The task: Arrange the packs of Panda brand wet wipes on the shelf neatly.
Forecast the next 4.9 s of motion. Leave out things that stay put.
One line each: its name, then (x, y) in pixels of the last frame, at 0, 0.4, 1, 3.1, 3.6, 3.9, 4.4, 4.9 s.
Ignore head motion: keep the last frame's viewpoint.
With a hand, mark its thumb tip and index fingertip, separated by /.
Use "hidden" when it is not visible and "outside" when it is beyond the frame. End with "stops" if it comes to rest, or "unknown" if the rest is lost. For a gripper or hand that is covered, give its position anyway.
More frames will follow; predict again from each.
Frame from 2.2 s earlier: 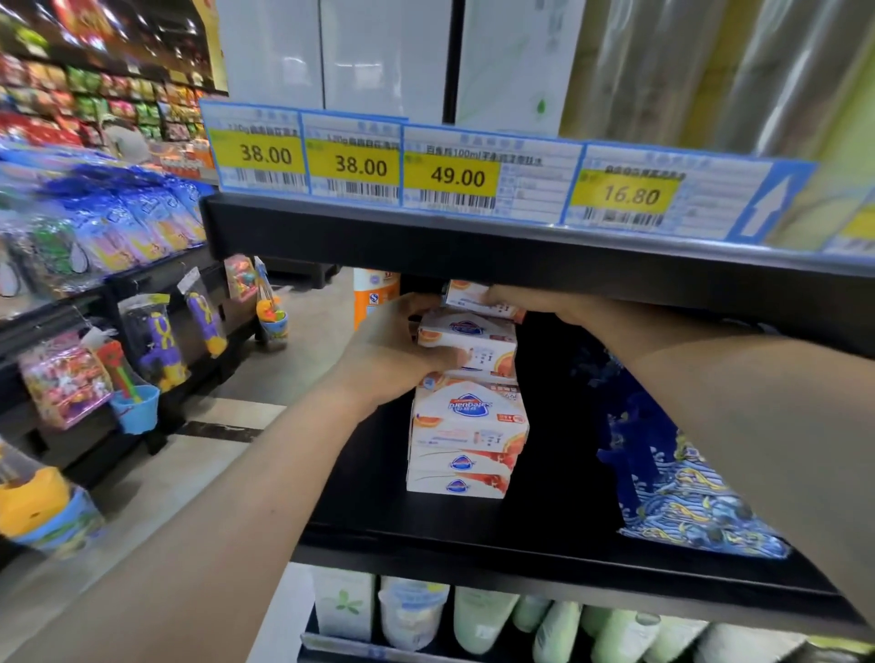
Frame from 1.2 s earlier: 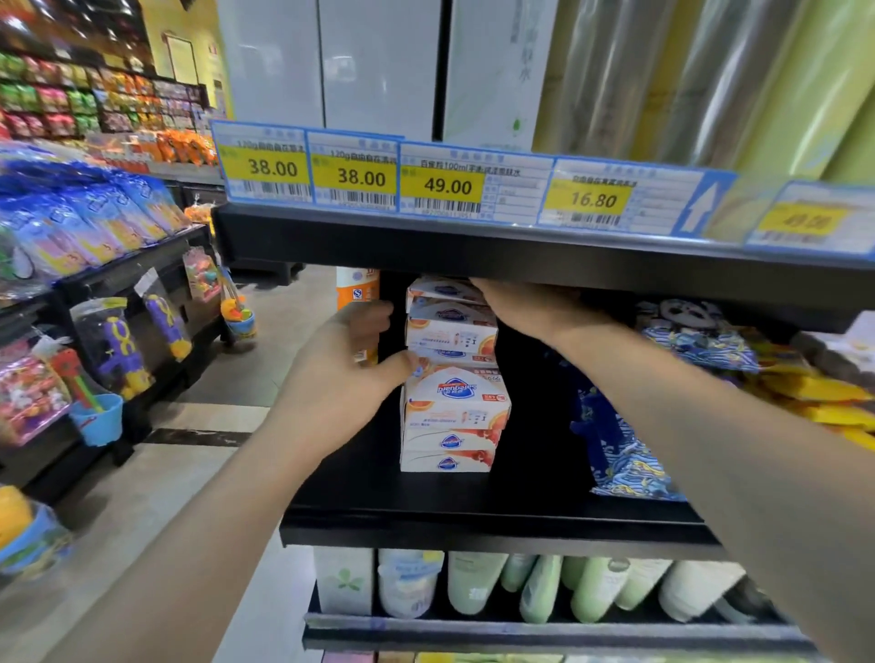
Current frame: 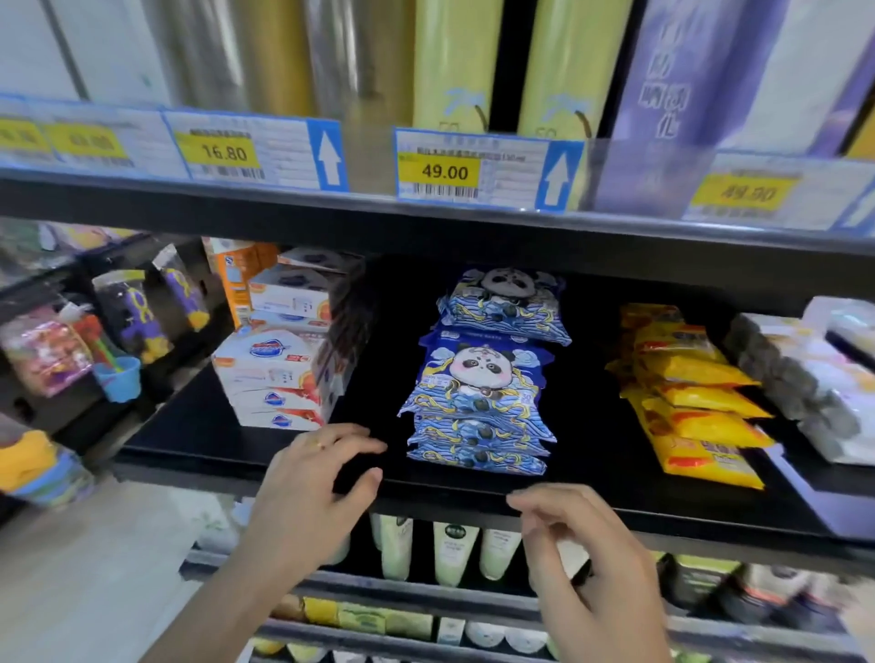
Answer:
blue panda wet wipes pack: (479, 381) (479, 381) (481, 383) (421, 511) (408, 508) (402, 507) (383, 546) (386, 526)
left hand: (377, 470)/(385, 453) (375, 467)/(385, 451) (380, 473)/(389, 453) (352, 530)/(350, 417) (310, 447)/(367, 500) unknown
right hand: (534, 517)/(511, 507) (487, 451)/(510, 370) (486, 424)/(489, 367) (420, 562)/(397, 550) (436, 556)/(442, 460) (423, 556)/(454, 427) (443, 606)/(390, 533) (454, 524)/(454, 479)

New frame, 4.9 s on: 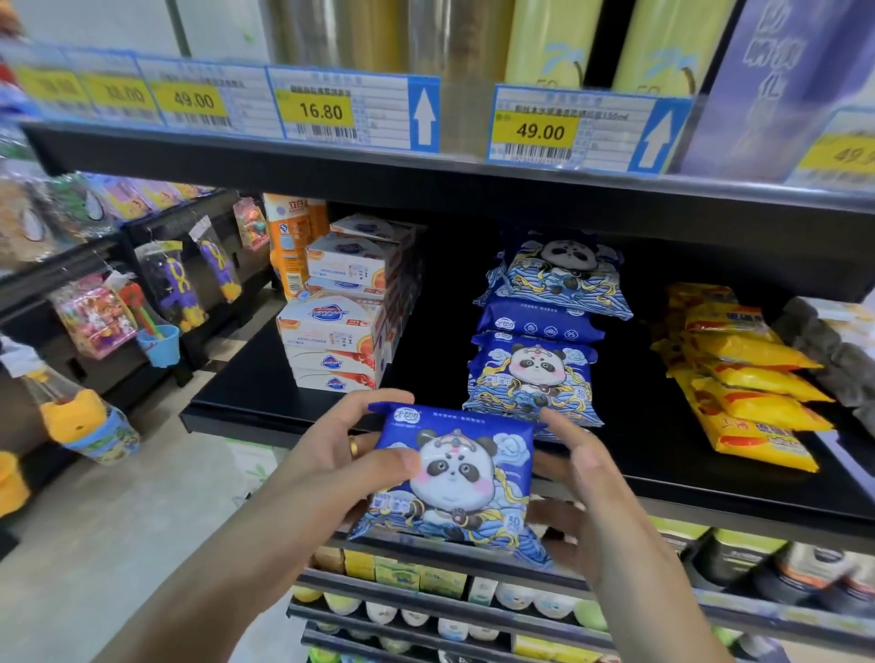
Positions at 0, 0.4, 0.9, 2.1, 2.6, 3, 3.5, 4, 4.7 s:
blue panda wet wipes pack: (453, 481) (456, 479) (272, 440) (280, 312) (286, 305) (268, 305) stops
left hand: (425, 470)/(421, 404) (448, 543)/(426, 389) (253, 501)/(242, 375) (270, 327)/(265, 281) (277, 317)/(269, 273) (250, 320)/(238, 267) (313, 403)/(317, 372) (439, 443)/(444, 420) (431, 387)/(446, 395)
right hand: (532, 478)/(520, 440) (476, 502)/(489, 435) (348, 403)/(344, 398) (354, 411)/(373, 400) (354, 411)/(371, 397) (369, 414)/(371, 400) (421, 406)/(406, 397) (535, 442)/(553, 367) (545, 441)/(547, 381)

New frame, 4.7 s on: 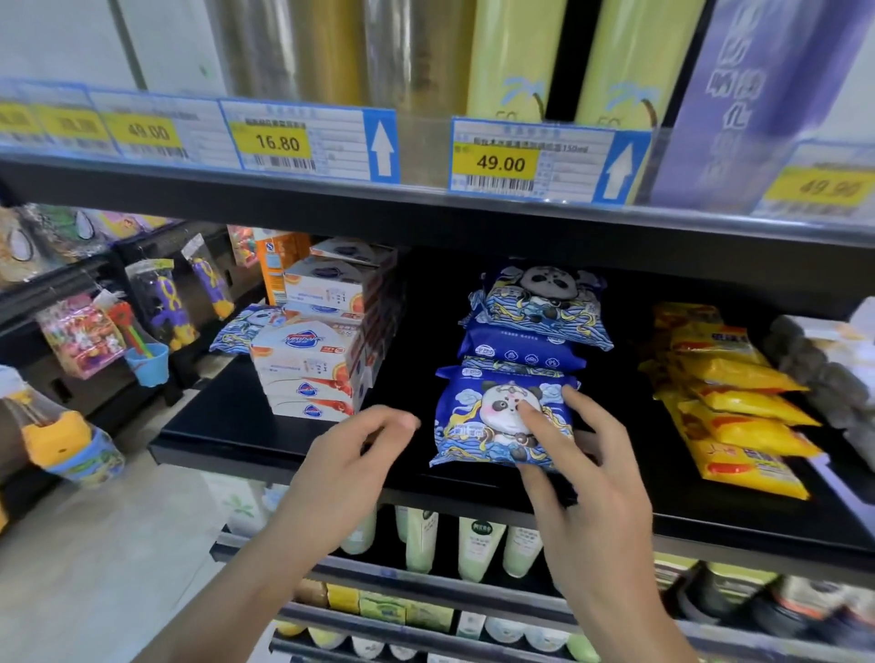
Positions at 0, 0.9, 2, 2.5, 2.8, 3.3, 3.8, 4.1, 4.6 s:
blue panda wet wipes pack: (503, 418) (458, 427) (492, 456) (495, 444) (497, 436) (468, 465) (473, 468) (465, 455) (458, 470)
left hand: (407, 416)/(423, 424) (446, 443)/(440, 399) (450, 471)/(461, 394) (402, 418)/(426, 419) (417, 412)/(436, 452) (474, 415)/(401, 407) (413, 440)/(421, 448) (427, 457)/(436, 421) (451, 493)/(404, 375)
right hand: (527, 471)/(526, 410) (555, 450)/(558, 424) (514, 466)/(507, 421) (514, 480)/(514, 433) (526, 488)/(517, 421) (508, 511)/(500, 447) (498, 489)/(521, 399) (548, 433)/(538, 412) (497, 469)/(490, 442)

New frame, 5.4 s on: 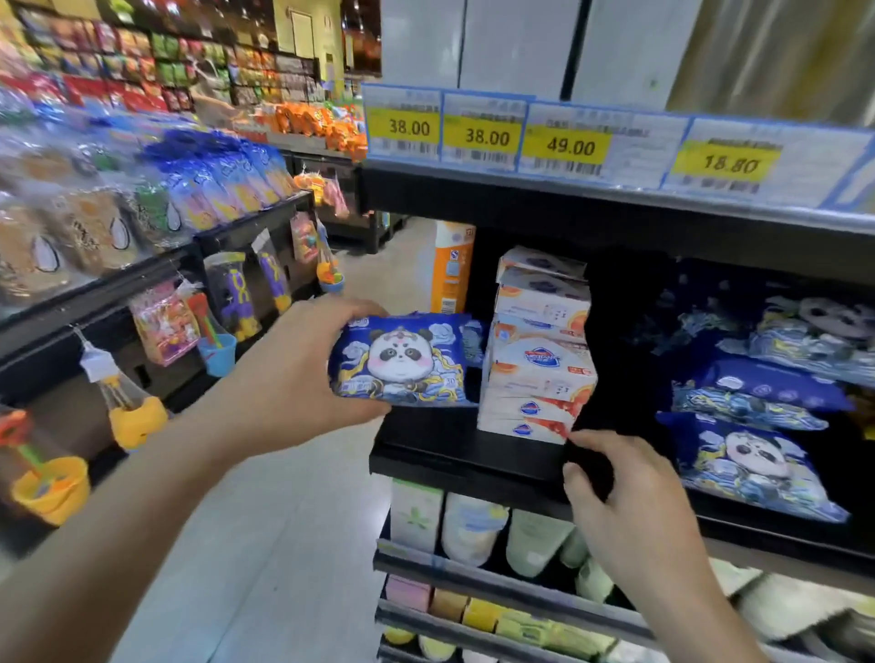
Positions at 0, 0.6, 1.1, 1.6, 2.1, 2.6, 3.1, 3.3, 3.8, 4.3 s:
blue panda wet wipes pack: (402, 361) (446, 316) (443, 312) (457, 316) stops
blue panda wet wipes pack: (820, 335) (820, 335) (820, 335) (820, 335) (820, 335) (825, 335) (816, 410) (797, 445) (761, 463) (806, 485)
left hand: (390, 413)/(389, 323) (429, 341)/(433, 281) (428, 336)/(436, 285) (562, 467)/(586, 437) (664, 498)/(663, 478) (664, 498)/(674, 474) (708, 400)/(703, 422) (822, 440)/(771, 425) (786, 483)/(723, 428) (739, 520)/(753, 453)
right hand: (569, 469)/(568, 439) (565, 482)/(573, 458) (563, 476)/(570, 458) (630, 466)/(623, 449) outside (840, 367)/(863, 315) (843, 475)/outside (811, 504)/(847, 448) (862, 521)/outside outside/(776, 485)

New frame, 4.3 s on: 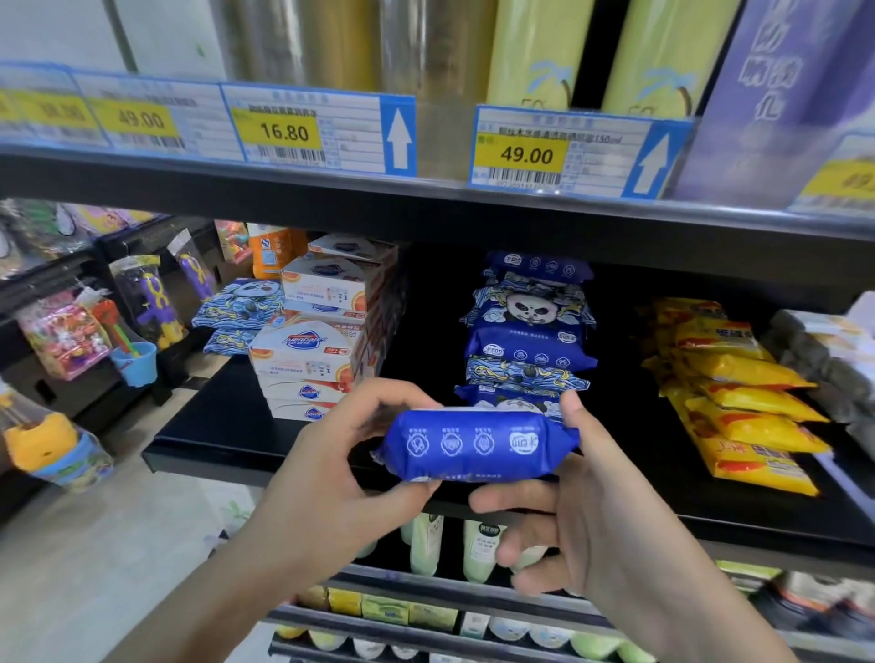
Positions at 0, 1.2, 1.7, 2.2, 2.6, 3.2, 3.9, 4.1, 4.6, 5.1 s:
blue panda wet wipes pack: (476, 443) (459, 448) (456, 443) (436, 473) (424, 477) (348, 487) (169, 283) (227, 266) (245, 266) (238, 273)
left hand: (430, 482)/(433, 417) (368, 441)/(382, 412) (353, 389)/(383, 457) (398, 483)/(418, 448) (409, 478)/(389, 406) (342, 613)/(327, 460) (169, 323)/(151, 257) (219, 297)/(216, 248) (244, 291)/(227, 242) (210, 305)/(205, 242)
right hand: (562, 393)/(468, 446) (495, 487)/(484, 427) (479, 489)/(485, 424) (467, 491)/(469, 410) (481, 479)/(470, 389) (371, 459)/(386, 409) (373, 432)/(369, 417) (372, 430)/(365, 419) stops

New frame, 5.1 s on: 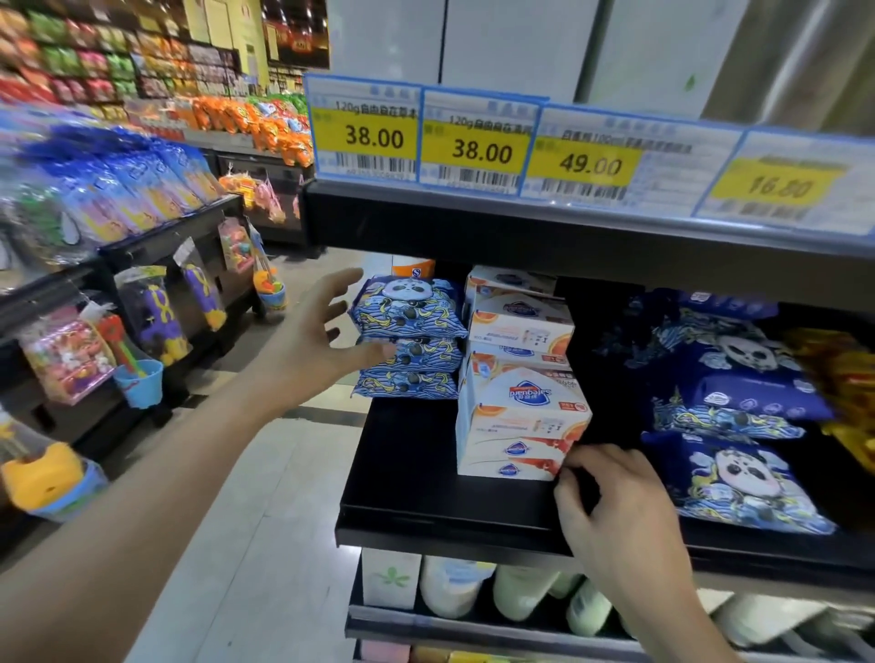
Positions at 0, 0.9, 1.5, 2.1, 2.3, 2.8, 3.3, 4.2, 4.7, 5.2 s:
blue panda wet wipes pack: (738, 483) (738, 483) (743, 488) (747, 515) (741, 517) (734, 494) (772, 531) (739, 519) (756, 524) (732, 531)
left hand: (393, 350)/(367, 276) (681, 550)/(673, 505) (684, 546)/(670, 520) (780, 523)/(718, 496) (739, 527)/(700, 489) (738, 538)/(702, 466) (728, 558)/(764, 495) (634, 481)/(649, 466) (695, 457)/(674, 510) (683, 543)/(655, 534)
right hand: (570, 482)/(562, 476) (822, 526)/(815, 486) (762, 531)/(766, 471) (764, 574)/(800, 497) (769, 587)/(838, 473) outside/(811, 473) (835, 472)/(750, 522) (830, 558)/(760, 500) (827, 577)/(828, 503) (787, 581)/(826, 504)

